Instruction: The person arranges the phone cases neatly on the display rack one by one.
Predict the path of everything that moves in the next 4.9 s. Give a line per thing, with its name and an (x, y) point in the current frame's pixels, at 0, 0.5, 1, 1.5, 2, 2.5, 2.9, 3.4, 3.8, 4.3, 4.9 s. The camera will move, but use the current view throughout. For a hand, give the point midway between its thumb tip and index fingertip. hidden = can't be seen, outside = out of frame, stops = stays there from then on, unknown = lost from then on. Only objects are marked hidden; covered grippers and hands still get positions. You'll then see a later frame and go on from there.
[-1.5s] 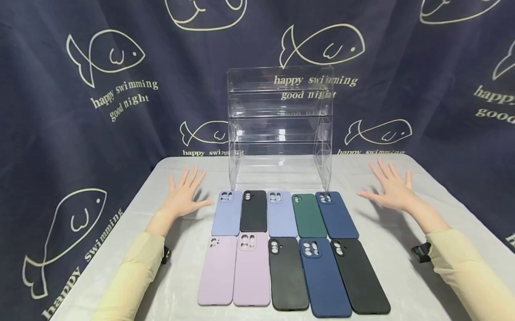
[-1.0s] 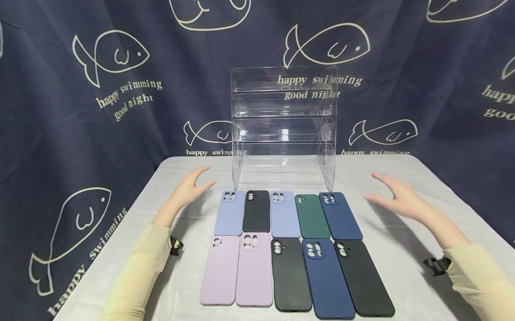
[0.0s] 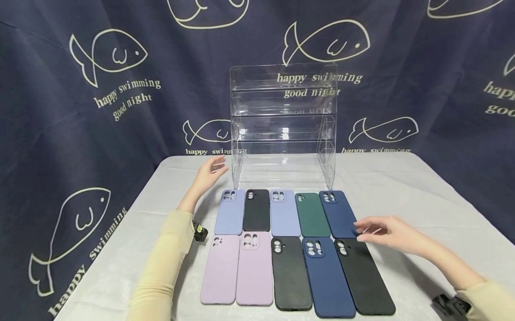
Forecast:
black phone case: (364, 275) (364, 275) (364, 276) (366, 278) (366, 279) (369, 277) (370, 260) (368, 220) (359, 184) (354, 147) (342, 108)
right hand: (364, 233) (364, 244) (367, 248) (367, 252) (369, 255) (372, 250) (375, 229) (381, 194) (377, 159) (374, 122) (364, 82)

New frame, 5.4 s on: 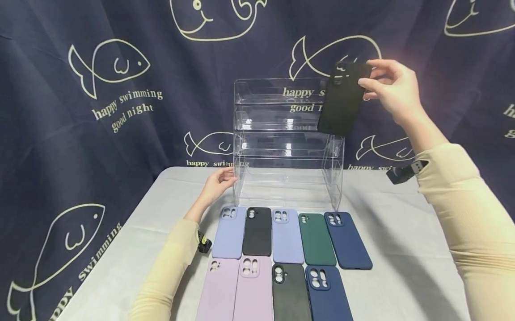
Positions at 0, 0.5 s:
black phone case: (343, 98) (338, 76)
right hand: (369, 73) (363, 52)

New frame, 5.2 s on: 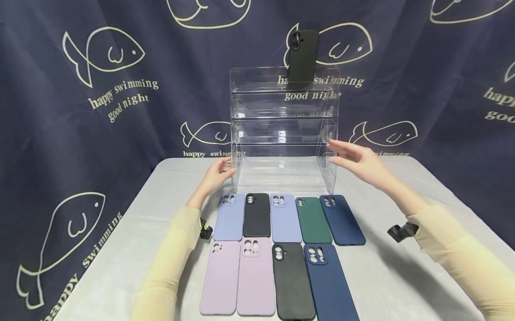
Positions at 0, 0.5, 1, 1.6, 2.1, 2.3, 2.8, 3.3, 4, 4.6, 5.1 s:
dark blue phone case: (331, 284) (331, 284) (331, 284) (331, 284) (331, 284) (330, 284) (331, 285) (331, 284) (335, 264) (338, 233) (336, 204)
right hand: (336, 150) (340, 188) (331, 215) (332, 236) (333, 249) (334, 252) (336, 261) (339, 261) (343, 229) (354, 201) (356, 173)

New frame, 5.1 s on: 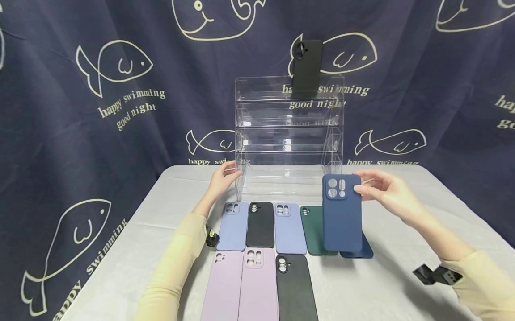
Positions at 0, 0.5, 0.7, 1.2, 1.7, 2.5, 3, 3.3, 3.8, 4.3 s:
dark blue phone case: (342, 213) (336, 179) (334, 167) (327, 138) (320, 105) (297, 75) (286, 64) (281, 58) (276, 64) (275, 68)
right hand: (361, 182) (355, 149) (354, 138) (348, 108) (342, 77) (319, 47) (306, 36) (300, 32) (293, 40) (292, 51)

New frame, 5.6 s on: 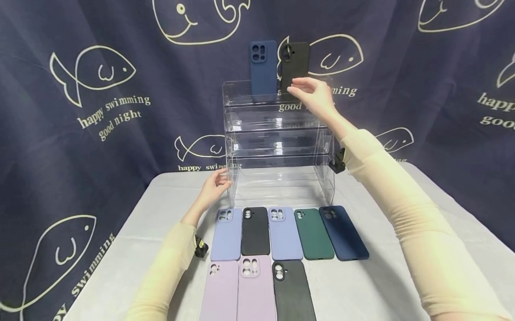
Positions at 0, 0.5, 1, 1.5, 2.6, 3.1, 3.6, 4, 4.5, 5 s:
right hand: (295, 83) (304, 98) (307, 120) (309, 150) (301, 211) (297, 233) (295, 252) (294, 263) (297, 269) (302, 277)

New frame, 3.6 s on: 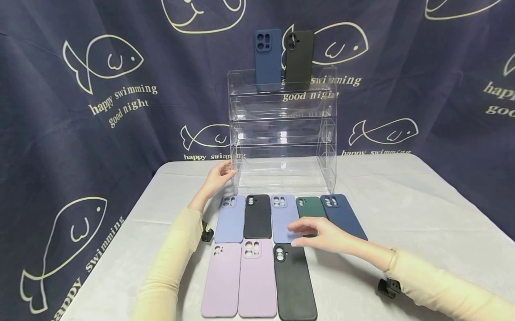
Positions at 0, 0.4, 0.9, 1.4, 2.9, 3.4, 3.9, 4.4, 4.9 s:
black phone case: (295, 281) (295, 281) (295, 285) (295, 285) (300, 257) (300, 246) (298, 222) (304, 209) (312, 191)
right hand: (296, 237) (295, 247) (299, 253) (303, 260) (306, 227) (307, 216) (313, 195) (321, 183) (331, 166)

